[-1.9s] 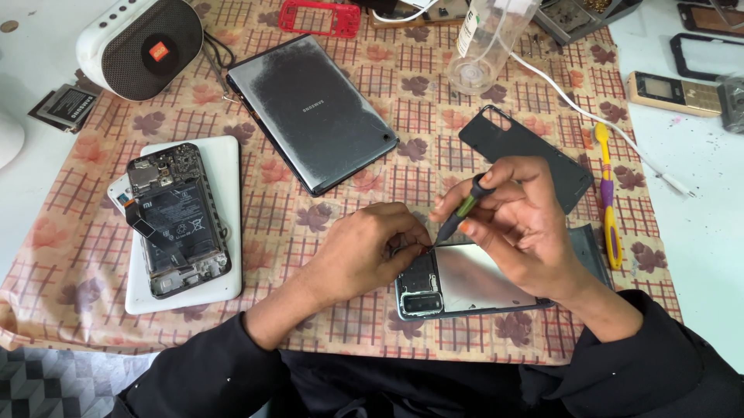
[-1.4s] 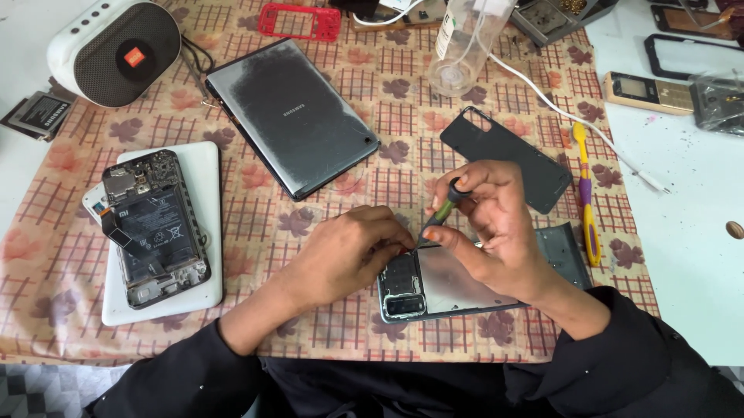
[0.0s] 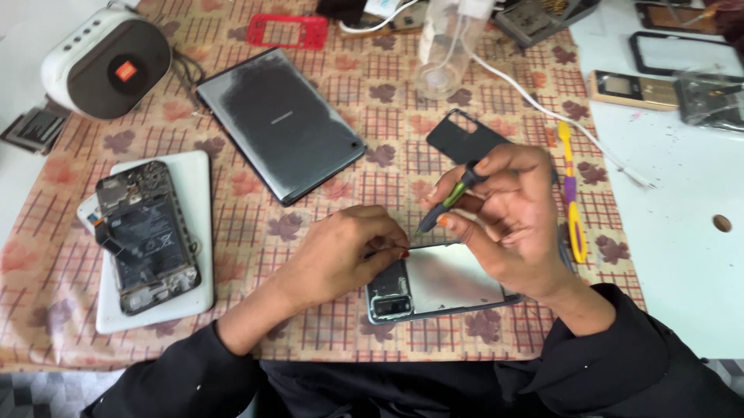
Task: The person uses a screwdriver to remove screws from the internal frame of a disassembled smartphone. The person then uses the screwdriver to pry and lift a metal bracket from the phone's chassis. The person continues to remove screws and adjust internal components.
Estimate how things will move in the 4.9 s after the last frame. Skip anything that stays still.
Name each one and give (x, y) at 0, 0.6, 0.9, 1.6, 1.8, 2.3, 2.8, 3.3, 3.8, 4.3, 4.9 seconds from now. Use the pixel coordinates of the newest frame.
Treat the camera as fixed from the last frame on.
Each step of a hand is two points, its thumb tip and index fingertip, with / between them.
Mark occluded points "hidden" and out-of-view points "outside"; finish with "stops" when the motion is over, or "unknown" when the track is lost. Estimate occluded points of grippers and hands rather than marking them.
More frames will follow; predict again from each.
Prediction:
black and green screwdriver: (452, 196) (710, 74) (671, 88) (415, 278) (409, 283) (438, 241) (416, 228) (379, 232) (394, 236) stops
left hand: (398, 256)/(400, 247) (518, 263)/(524, 254) (474, 272)/(490, 244) (363, 278)/(375, 246) (365, 284)/(377, 246) (351, 282)/(371, 234) (358, 283)/(374, 247) (358, 282)/(371, 252) (374, 279)/(372, 257) (408, 331)/(369, 249) (406, 331)/(370, 254)
right hand: (447, 214)/(482, 165) (679, 92)/outside (637, 102)/outside (407, 308)/(435, 256) (403, 312)/(424, 259) (426, 260)/(467, 219) (401, 246)/(434, 206) (383, 253)/(379, 219) (388, 254)/(402, 211) (397, 250)/(409, 206) (397, 257)/(410, 205)

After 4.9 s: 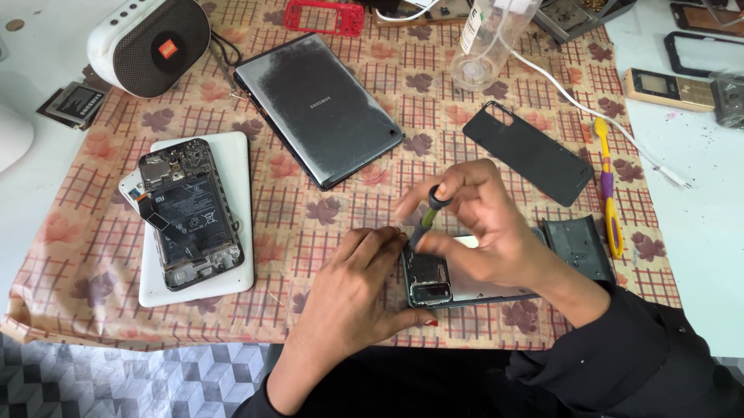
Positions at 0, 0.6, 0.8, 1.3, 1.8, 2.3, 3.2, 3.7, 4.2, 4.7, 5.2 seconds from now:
black and green screwdriver: (427, 219) (430, 213) (424, 208) (433, 211) (443, 204) (510, 155) (708, 94) (739, 82) (731, 84) (494, 209) (470, 319)
left hand: (429, 322)/(394, 245) (430, 323)/(396, 244) (431, 325)/(395, 244) (384, 258)/(396, 240) (399, 261)/(406, 247) (397, 248)/(400, 242) (422, 251)/(415, 232) (555, 254)/(574, 227) (524, 242)/(543, 234) (387, 282)/(401, 257) (406, 292)/(417, 279)
right hand: (427, 248)/(446, 195) (423, 245)/(444, 184) (420, 245)/(441, 176) (434, 230)/(453, 184) (442, 224)/(468, 176) (500, 172)/(557, 122) (683, 114)/(730, 92) (717, 113)/outside (709, 107)/outside (493, 217)/(533, 158) (459, 346)/(474, 319)

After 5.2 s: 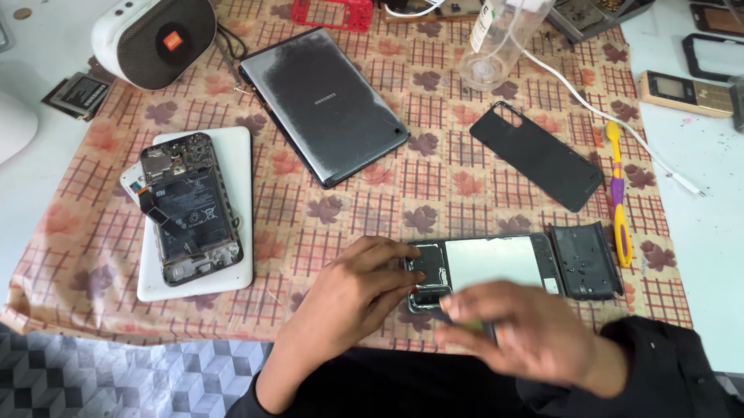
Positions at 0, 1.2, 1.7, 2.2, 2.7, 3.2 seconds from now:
black and green screwdriver: (471, 324) (498, 329) (456, 299) (470, 287) (456, 291) (463, 301)
right hand: (459, 350)/(475, 324) (550, 326)/(492, 310) (445, 324)/(481, 289) (474, 303)/(499, 272) (446, 314)/(481, 267) (465, 316)/(496, 277)

